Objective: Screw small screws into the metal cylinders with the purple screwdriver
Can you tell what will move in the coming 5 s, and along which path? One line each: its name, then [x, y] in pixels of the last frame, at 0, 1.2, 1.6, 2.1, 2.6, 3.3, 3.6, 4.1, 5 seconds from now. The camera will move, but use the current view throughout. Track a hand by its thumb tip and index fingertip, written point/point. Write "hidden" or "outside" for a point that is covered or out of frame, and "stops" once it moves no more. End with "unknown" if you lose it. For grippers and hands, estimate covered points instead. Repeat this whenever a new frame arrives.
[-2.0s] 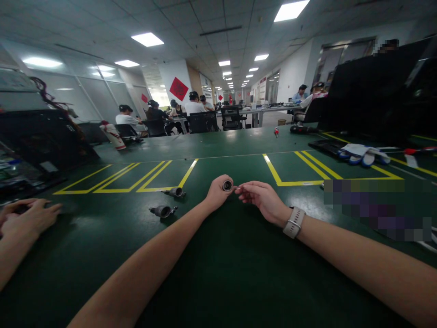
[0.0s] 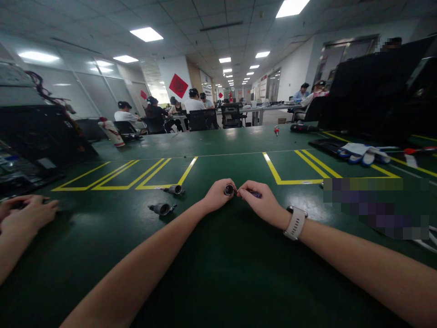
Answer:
right hand: [240, 192]/[240, 197] [248, 185]/[247, 191] [250, 187]/[250, 193] [241, 194]/[241, 201] [248, 188]/[247, 197] [247, 190]/[246, 198] [249, 191]/[249, 199] [253, 187]/[252, 196] [248, 185]/[247, 193]

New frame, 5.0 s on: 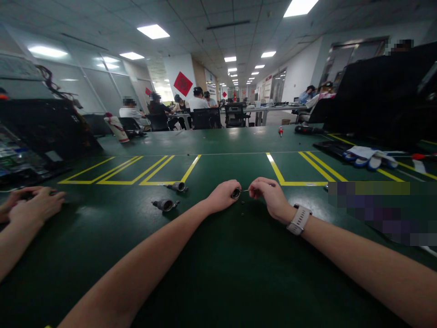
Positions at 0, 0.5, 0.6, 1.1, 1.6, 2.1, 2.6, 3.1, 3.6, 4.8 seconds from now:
purple screwdriver: [258, 188] [259, 188] [256, 190] [256, 189] [259, 191] [266, 186] [262, 189] [264, 180] [235, 194] [228, 183]
metal cylinder: [235, 193] [236, 193] [235, 193] [235, 192] [236, 194] [235, 194] [236, 196] [235, 198] [218, 201] [230, 195]
metal cylinder: [165, 205] [165, 205] [165, 205] [165, 205] [165, 205] [165, 205] [165, 205] [165, 205] [165, 205] [175, 200]
left hand: [237, 196]/[240, 194] [237, 195]/[240, 195] [237, 196]/[240, 195] [238, 194]/[240, 194] [238, 198]/[240, 197] [241, 199]/[240, 196] [244, 209]/[244, 200] [243, 206]/[241, 206] [213, 183]/[218, 184] [186, 203]/[184, 205]
right hand: [252, 184]/[251, 192] [250, 187]/[250, 194] [253, 185]/[252, 191] [254, 184]/[252, 188] [258, 185]/[259, 191] [265, 180]/[267, 187] [259, 185]/[261, 191] [261, 175]/[262, 181] [225, 202]/[226, 198] [231, 201]/[226, 196]

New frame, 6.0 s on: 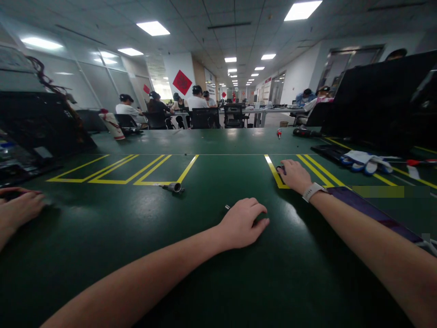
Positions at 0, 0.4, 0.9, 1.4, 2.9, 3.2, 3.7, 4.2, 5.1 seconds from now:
purple screwdriver: hidden [275, 198] [277, 209] [276, 213] [265, 251] [280, 214] [276, 213] [283, 212] [264, 252]
metal cylinder: [230, 209] [241, 223] [236, 215] [237, 206] [236, 216] [233, 213] [234, 211] [235, 210] [236, 215]
left hand: [269, 221]/[268, 216] [244, 236]/[245, 219] [239, 224]/[241, 213] [240, 214]/[240, 198] [240, 214]/[241, 206] [236, 212]/[237, 202] [235, 211]/[234, 202] [235, 211]/[233, 201] [239, 211]/[236, 205]
right hand: [279, 169]/[279, 165] [268, 183]/[272, 200] [266, 194]/[278, 215] [261, 201]/[271, 224] [247, 244]/[254, 252] [264, 202]/[271, 225] [262, 201]/[270, 221] [271, 199]/[276, 223] [244, 245]/[248, 253]

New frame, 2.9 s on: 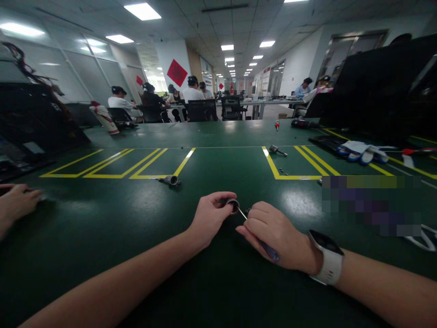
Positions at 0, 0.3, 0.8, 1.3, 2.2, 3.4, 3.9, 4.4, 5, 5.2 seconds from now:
purple screwdriver: [259, 238] [274, 202] [271, 202] [278, 201] [258, 239] [273, 198] [272, 230] [261, 229] [263, 232] [264, 231]
left hand: [236, 204]/[237, 196] [232, 202]/[233, 193] [230, 201]/[230, 192] [231, 201]/[229, 191] [234, 201]/[231, 195] [228, 202]/[228, 191] [231, 201]/[229, 191] [236, 203]/[236, 195] stops
right hand: [242, 232]/[248, 240] [259, 191]/[266, 214] [258, 190]/[265, 209] [266, 188]/[271, 211] [239, 233]/[243, 241] [259, 190]/[268, 208] [256, 222]/[260, 236] [244, 227]/[249, 234] [245, 227]/[251, 236] [246, 227]/[254, 238]

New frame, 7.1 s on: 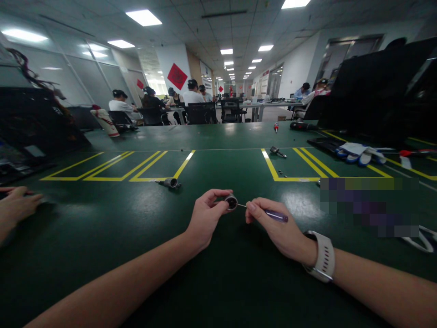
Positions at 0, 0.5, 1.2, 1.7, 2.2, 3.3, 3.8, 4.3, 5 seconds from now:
purple screwdriver: [263, 211] [263, 212] [258, 231] [256, 238] [256, 236] [255, 221] [253, 228] [254, 220] [249, 213]
metal cylinder: [231, 202] [230, 202] [231, 205] [230, 207] [230, 208] [221, 206] [227, 214] [225, 210] [222, 208]
left hand: [232, 202]/[232, 194] [231, 201]/[231, 193] [234, 202]/[233, 196] [234, 203]/[234, 198] [234, 203]/[233, 199] [231, 211]/[226, 208] [232, 214]/[229, 215] [226, 210]/[227, 212] [222, 210]/[224, 211]
right hand: [248, 205]/[248, 221] [250, 206]/[247, 221] [242, 225]/[243, 236] [240, 230]/[242, 238] [240, 229]/[242, 237] [246, 222]/[244, 224] [243, 226]/[241, 233] [246, 217]/[242, 226] [247, 210]/[242, 218]

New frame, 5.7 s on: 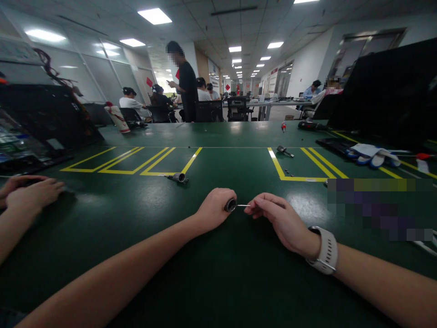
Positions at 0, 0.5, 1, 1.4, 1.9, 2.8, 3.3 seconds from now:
purple screwdriver: [254, 206] [258, 207] [262, 210] [260, 207] [257, 204] [260, 205] [264, 210]
metal cylinder: [231, 205] [229, 202] [229, 201] [228, 200] [227, 197] [224, 194] [225, 195]
left hand: [230, 206]/[233, 206] [231, 203]/[231, 205] [233, 204]/[233, 205] [234, 202]/[233, 203] [234, 201]/[231, 202] [231, 199]/[228, 198] [232, 199]/[228, 198]
right hand: [256, 199]/[250, 208] [254, 202]/[246, 208] [254, 205]/[246, 210] [253, 205]/[244, 207] [257, 198]/[251, 206] [256, 199]/[252, 209] [258, 204]/[258, 216]

